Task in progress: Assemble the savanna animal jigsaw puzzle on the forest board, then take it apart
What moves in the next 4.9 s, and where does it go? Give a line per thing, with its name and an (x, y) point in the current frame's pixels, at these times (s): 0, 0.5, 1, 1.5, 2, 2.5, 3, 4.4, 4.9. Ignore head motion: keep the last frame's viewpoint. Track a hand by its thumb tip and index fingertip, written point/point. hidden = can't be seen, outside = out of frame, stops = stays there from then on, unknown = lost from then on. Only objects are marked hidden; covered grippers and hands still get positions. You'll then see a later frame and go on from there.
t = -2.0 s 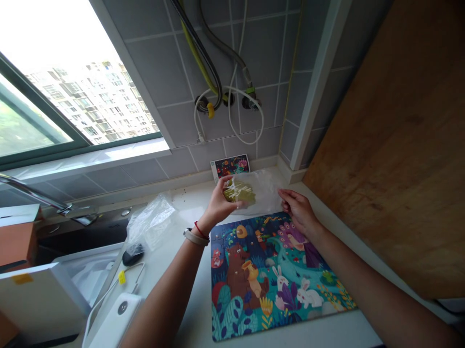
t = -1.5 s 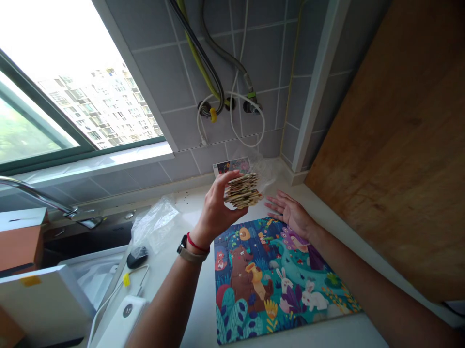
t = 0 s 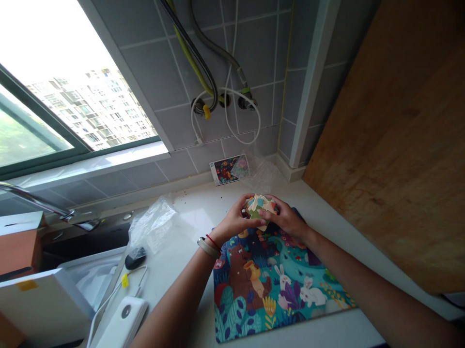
stack of jigsaw pieces: (259, 210) (258, 209) (255, 210) (237, 199) (228, 200) (235, 196) (253, 210) (254, 214) (258, 215)
left hand: (267, 223)/(258, 198) (264, 220)/(254, 196) (260, 216)/(253, 197) (241, 202)/(233, 190) (229, 210)/(226, 187) (237, 199)/(235, 190) (246, 197)/(253, 199) (250, 230)/(254, 196) (251, 228)/(244, 188)
right hand: (259, 213)/(258, 198) (257, 213)/(257, 198) (256, 212)/(255, 202) (260, 207)/(259, 198) (259, 212)/(255, 210) (257, 211)/(255, 203) (259, 206)/(264, 198) (256, 223)/(256, 194) (257, 223)/(257, 196)

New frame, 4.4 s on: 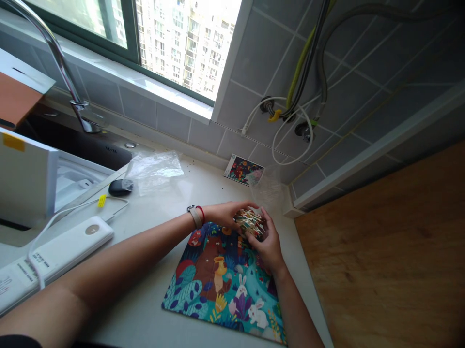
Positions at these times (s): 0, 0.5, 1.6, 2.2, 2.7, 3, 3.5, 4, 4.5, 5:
stack of jigsaw pieces: (250, 222) (252, 225) (244, 237) stops
folded puzzle picture leaflet: (244, 172) (244, 172) (243, 172) (243, 171) (244, 164) (263, 178) (262, 201) (267, 197) (260, 172) (236, 199)
left hand: (241, 232)/(261, 208) (240, 231)/(254, 195) (225, 180)/(223, 174) (233, 160)/(231, 169) (233, 154)/(221, 140) (251, 162)/(236, 158) (261, 181)/(246, 178) (257, 175)/(250, 182) (244, 154)/(234, 159) (237, 164)/(237, 158)
right hand: (247, 230)/(260, 207) (247, 231)/(259, 209) (258, 222)/(251, 215) (264, 218)/(256, 218) (267, 221)/(258, 215) (277, 219)/(275, 206) (274, 223)/(273, 223) (288, 221)/(278, 224) (286, 218)/(278, 217) (289, 218)/(287, 214)

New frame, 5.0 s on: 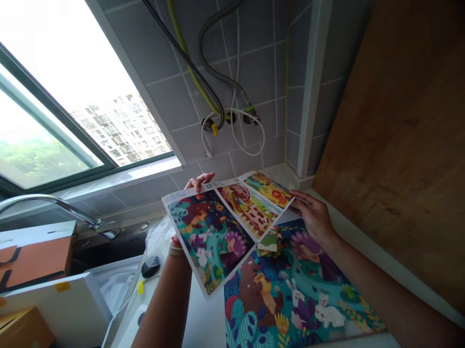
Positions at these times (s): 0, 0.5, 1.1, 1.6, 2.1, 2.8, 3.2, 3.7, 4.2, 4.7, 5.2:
folded puzzle picture leaflet: (232, 215) (231, 213) (238, 209) (235, 209) (257, 211) (260, 200) (268, 192) (266, 204) (238, 176) (224, 184) (228, 182)
left hand: (192, 197)/(197, 190) (185, 225)/(200, 191) (212, 193)/(205, 199) (209, 191)/(204, 196) (235, 196)/(226, 201) (241, 198)/(234, 192) (243, 195)/(239, 191) (227, 191)/(238, 193) (223, 189)/(211, 181) (217, 191)/(215, 190) (216, 189)/(210, 188)
right hand: (290, 197)/(291, 193) (290, 194)/(289, 189) (294, 198)/(291, 189) (302, 191)/(294, 187) (285, 203)/(281, 200) (287, 199)/(283, 198) (288, 197)/(287, 197) (291, 201)/(292, 197) (284, 203)/(278, 194) (269, 239)/(260, 216) (275, 263)/(260, 214)

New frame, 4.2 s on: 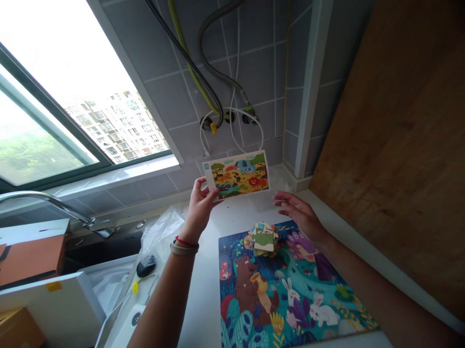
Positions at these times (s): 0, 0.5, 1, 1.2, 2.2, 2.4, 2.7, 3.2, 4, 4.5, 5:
folded puzzle picture leaflet: (237, 175) (223, 183) (227, 181) stops
olive green corner jigsaw piece: (264, 242) (264, 242) (264, 242) (264, 242) (264, 242) (264, 242) (264, 242) (264, 242) (264, 235) (272, 216) (251, 234)
left hand: (221, 188)/(209, 180) (215, 190)/(213, 189) (214, 188)/(208, 187) (213, 189)/(205, 187) (221, 188)/(220, 186) (250, 219)/(249, 205) (254, 253)/(254, 228) (261, 258)/(255, 229) (262, 256)/(251, 226) (256, 249)/(256, 237) (242, 238)/(250, 241)
right hand: (282, 203)/(276, 194) (266, 238)/(257, 215) (272, 262)/(257, 214) (274, 262)/(258, 214) (271, 227)/(259, 215) (267, 260)/(255, 216) (260, 262)/(248, 223) (263, 248)/(253, 226) (267, 248)/(263, 224) (267, 225)/(279, 204) (257, 249)/(267, 228)

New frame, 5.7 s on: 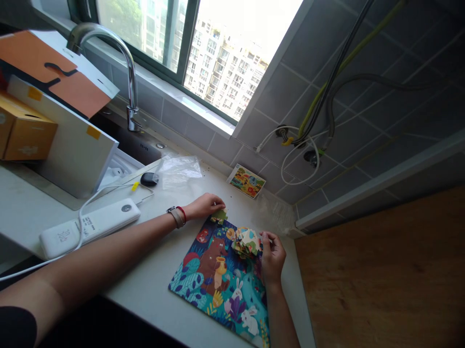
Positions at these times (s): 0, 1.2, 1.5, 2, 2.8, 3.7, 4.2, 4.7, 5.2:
cream and green jigsaw piece with blue spot: (250, 239) (250, 239) (250, 239) (250, 239) (244, 237) (272, 245) (272, 253) (268, 255) hidden
left hand: (227, 206)/(225, 210) (211, 224)/(219, 215) (211, 225)/(220, 214) (217, 217)/(220, 211) (231, 240)/(229, 243) (233, 253)/(232, 257) (231, 257)/(228, 261) stops
right hand: (265, 233)/(262, 234) (253, 241)/(256, 227) (249, 257)/(258, 232) (250, 254)/(258, 235) (237, 250)/(255, 237) (264, 243)/(278, 245) (273, 254)/(275, 260) (273, 262)/(273, 263) (254, 254)/(260, 229)

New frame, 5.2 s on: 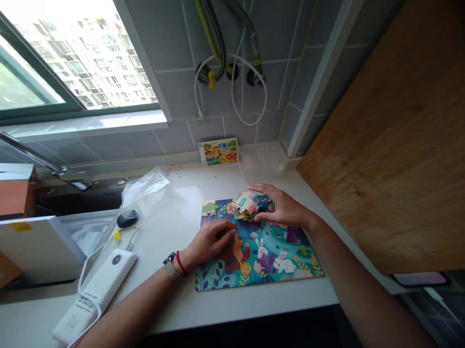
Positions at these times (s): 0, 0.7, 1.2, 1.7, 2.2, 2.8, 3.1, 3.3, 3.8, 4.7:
pink and teal striped jigsaw piece: (247, 202) (247, 205) (223, 256) (196, 237) stops
blue and cream jigsaw piece: hidden hidden (250, 202) (250, 202) (250, 202) (238, 207) (225, 242) stops
green and yellow patterned jigsaw piece: hidden hidden hidden hidden hidden hidden (228, 205) (228, 205) (228, 208) (229, 239)
left hand: (235, 231)/(236, 234) (235, 231)/(237, 234) (177, 196)/(198, 201) (189, 205)/(201, 210) (209, 250)/(210, 225) (205, 222)/(208, 214) (207, 226)/(210, 224) (215, 245)/(220, 234) (218, 259)/(226, 234) (211, 243)/(217, 231)
right hand: (253, 214)/(246, 188) (246, 219)/(239, 195) (220, 285)/(215, 246) (222, 212)/(224, 203) (250, 213)/(245, 196) (238, 224)/(238, 202) (227, 269)/(219, 241) (235, 223)/(233, 209) (237, 219)/(233, 208) (232, 248)/(220, 235)

